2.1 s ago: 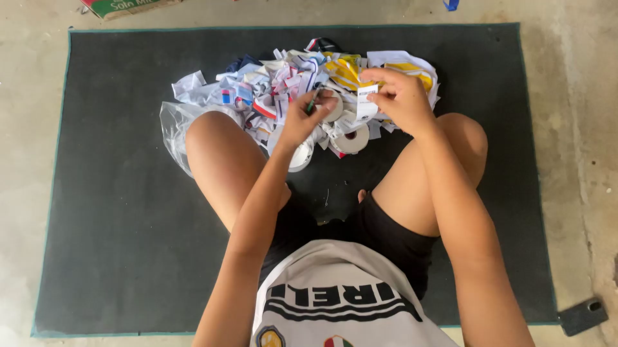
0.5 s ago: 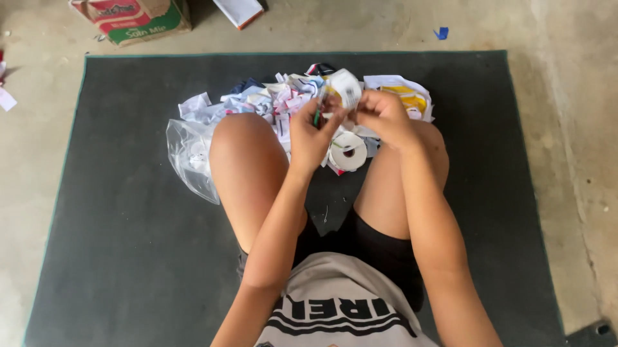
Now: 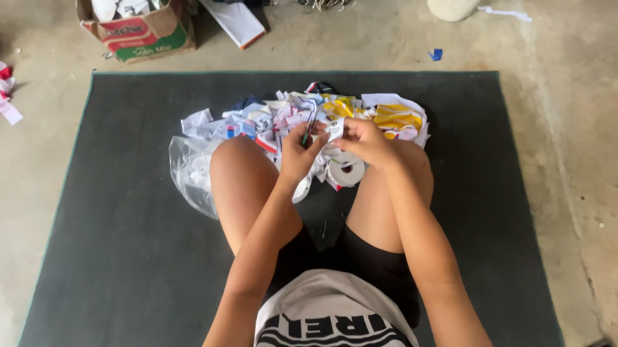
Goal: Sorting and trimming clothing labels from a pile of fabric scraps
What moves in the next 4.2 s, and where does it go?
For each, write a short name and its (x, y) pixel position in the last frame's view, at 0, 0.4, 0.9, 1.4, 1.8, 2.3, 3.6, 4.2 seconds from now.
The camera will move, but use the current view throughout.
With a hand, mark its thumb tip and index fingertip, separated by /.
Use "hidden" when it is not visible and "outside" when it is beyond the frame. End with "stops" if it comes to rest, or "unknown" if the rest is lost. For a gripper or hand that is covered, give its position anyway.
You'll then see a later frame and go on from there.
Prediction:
green-handled thread snips: (308, 133) (302, 155) (328, 160) (322, 156) (329, 163) (325, 162) (318, 154) (321, 160)
white printed label strip: (334, 130) (351, 134) (345, 147) (344, 144) (358, 140) (363, 131) (339, 157) (346, 159)
left hand: (329, 134)/(324, 129) (317, 150)/(314, 146) (351, 169)/(341, 155) (343, 167)/(334, 155) (348, 172)/(341, 160) (324, 158)/(334, 158) (334, 157)/(329, 156) (334, 158)/(331, 151)
right hand: (331, 144)/(329, 132) (352, 139)/(360, 119) (350, 160)/(359, 126) (346, 159)/(351, 129) (357, 155)/(368, 119) (358, 155)/(371, 115) (343, 173)/(336, 148) (346, 168)/(341, 138)

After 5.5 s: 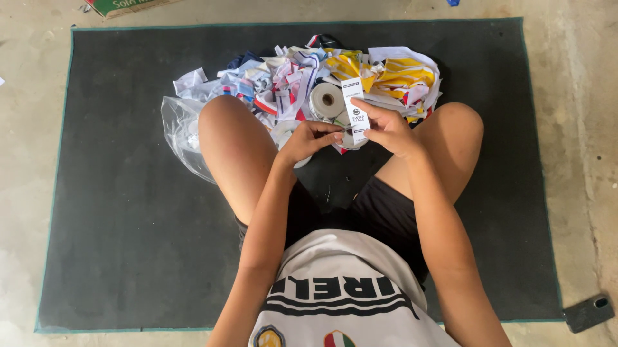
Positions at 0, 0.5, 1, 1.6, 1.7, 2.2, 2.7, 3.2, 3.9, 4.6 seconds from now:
white printed label strip: (356, 111) (361, 107) (348, 116) (349, 117) (349, 117) (348, 117) (347, 118) stops
right hand: (366, 135)/(353, 102) (369, 132)/(358, 99) (359, 137)/(345, 104) (359, 139)/(344, 105) (359, 139)/(344, 105) (358, 138)/(342, 104) (356, 139)/(342, 103) (354, 139)/(340, 102) stops

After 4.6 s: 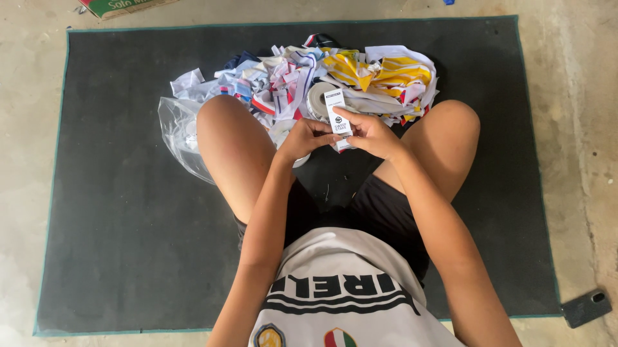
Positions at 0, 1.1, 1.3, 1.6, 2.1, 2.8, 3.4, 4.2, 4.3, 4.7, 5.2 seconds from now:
green-handled thread snips: (329, 133) (324, 118) (320, 121) (324, 117) (319, 113) (298, 118) (284, 121) (324, 141) (330, 142) (328, 135) (317, 147)
white printed label strip: (339, 118) (350, 111) (341, 125) (346, 141) (349, 138) (355, 128) (335, 123) (355, 120) (366, 117) (380, 108) (369, 142)
left hand: (341, 140)/(341, 135) (341, 124)/(334, 105) (339, 124)/(329, 99) (336, 123)/(320, 88) (331, 114)/(327, 106) (292, 133)/(286, 132) (295, 120)/(289, 118) (340, 149)/(336, 143) (345, 152)/(340, 148) (334, 142)/(330, 126) (314, 152)/(317, 142)
right hand: (347, 141)/(332, 104) (356, 138)/(349, 97) (352, 143)/(339, 107) (352, 142)/(339, 104) (354, 139)/(349, 96) (359, 128)/(357, 94) (337, 124)/(334, 91) (370, 101)/(386, 69) (386, 97)/(407, 64) (425, 87)/(451, 64) (405, 127)/(398, 100)

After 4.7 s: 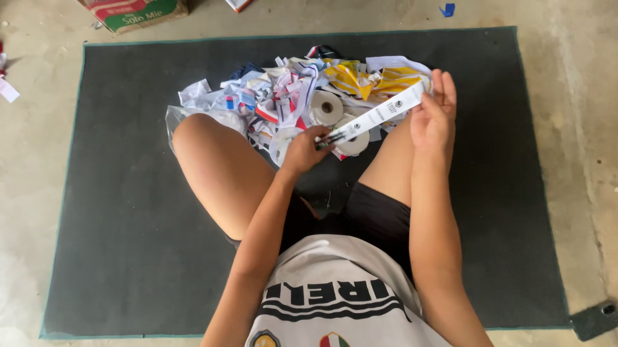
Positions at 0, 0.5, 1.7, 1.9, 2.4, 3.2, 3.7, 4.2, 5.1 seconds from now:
green-handled thread snips: (328, 141) (318, 153) (319, 110) (319, 110) (320, 107) (338, 142) (321, 121) (338, 99) (342, 59)
white printed label strip: (379, 115) (368, 148) (337, 132) (340, 138) (329, 138) (346, 137) (339, 173) (337, 138) (352, 94)
left hand: (335, 148)/(330, 132) (315, 158)/(318, 148) (314, 117)/(313, 121) (320, 110)/(323, 114) (318, 115)/(322, 105) (344, 146)/(340, 132) (336, 121)/(335, 131) (350, 107)/(345, 97) (361, 70)/(352, 57)
right hand: (423, 94)/(447, 72) (403, 133)/(396, 106) (335, 120)/(332, 118) (337, 125)/(331, 118) (342, 126)/(340, 131) (359, 112)/(356, 109) (339, 141)/(338, 141) (361, 121)/(352, 128) (349, 92)/(350, 79)

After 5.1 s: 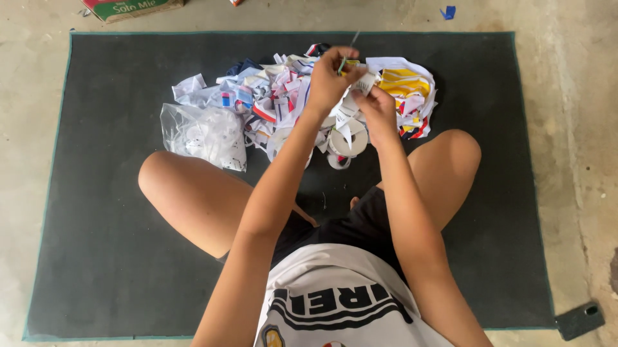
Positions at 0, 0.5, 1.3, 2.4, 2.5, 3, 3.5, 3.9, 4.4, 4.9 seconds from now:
green-handled thread snips: (346, 58) (307, 2) (291, 27) (325, 56) (330, 54) (336, 67) (328, 67) (334, 97) (328, 86) (332, 86)
white printed label strip: (355, 94) (333, 89) (378, 115) (355, 94) (354, 104) (356, 94) (358, 99) (375, 102) (364, 111) (354, 117)
left hand: (365, 70)/(356, 56) outside/(319, 4) (309, 29)/(302, 44) (354, 76)/(347, 47) (352, 76)/(346, 46) (355, 89)/(348, 64) (350, 78)/(340, 64) (339, 103)/(342, 105) (356, 111)/(347, 95) (355, 109)/(352, 91)
right hand: (352, 93)/(353, 80) (321, 176)/(312, 185) (377, 108)/(364, 109) (354, 93)/(359, 56) (353, 95)/(357, 60) (360, 94)/(361, 64) (356, 104)/(362, 55) (373, 118)/(378, 62) (364, 131)/(367, 62) (361, 124)/(358, 76)

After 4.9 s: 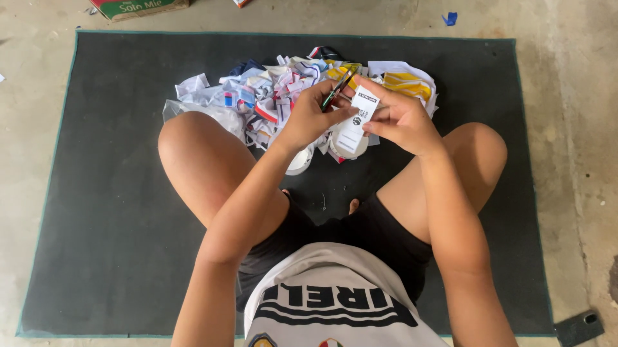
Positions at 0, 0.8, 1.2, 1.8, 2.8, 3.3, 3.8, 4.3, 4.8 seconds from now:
green-handled thread snips: (337, 89) (336, 93) (342, 98) (340, 123) (347, 126) stops
white printed label strip: (357, 120) (361, 114) (366, 118) (367, 137) (360, 143) (357, 146) stops
left hand: (359, 112)/(356, 94) (361, 118)/(358, 97) (357, 115)/(358, 102) (341, 130)/(343, 131) (341, 135)/(348, 125) (341, 141)/(347, 127) stops
right hand: (365, 126)/(362, 80) (368, 125)/(368, 75) (372, 122)/(370, 74) (373, 140)/(364, 91) (371, 146)/(360, 102) (366, 149)/(352, 106) stops

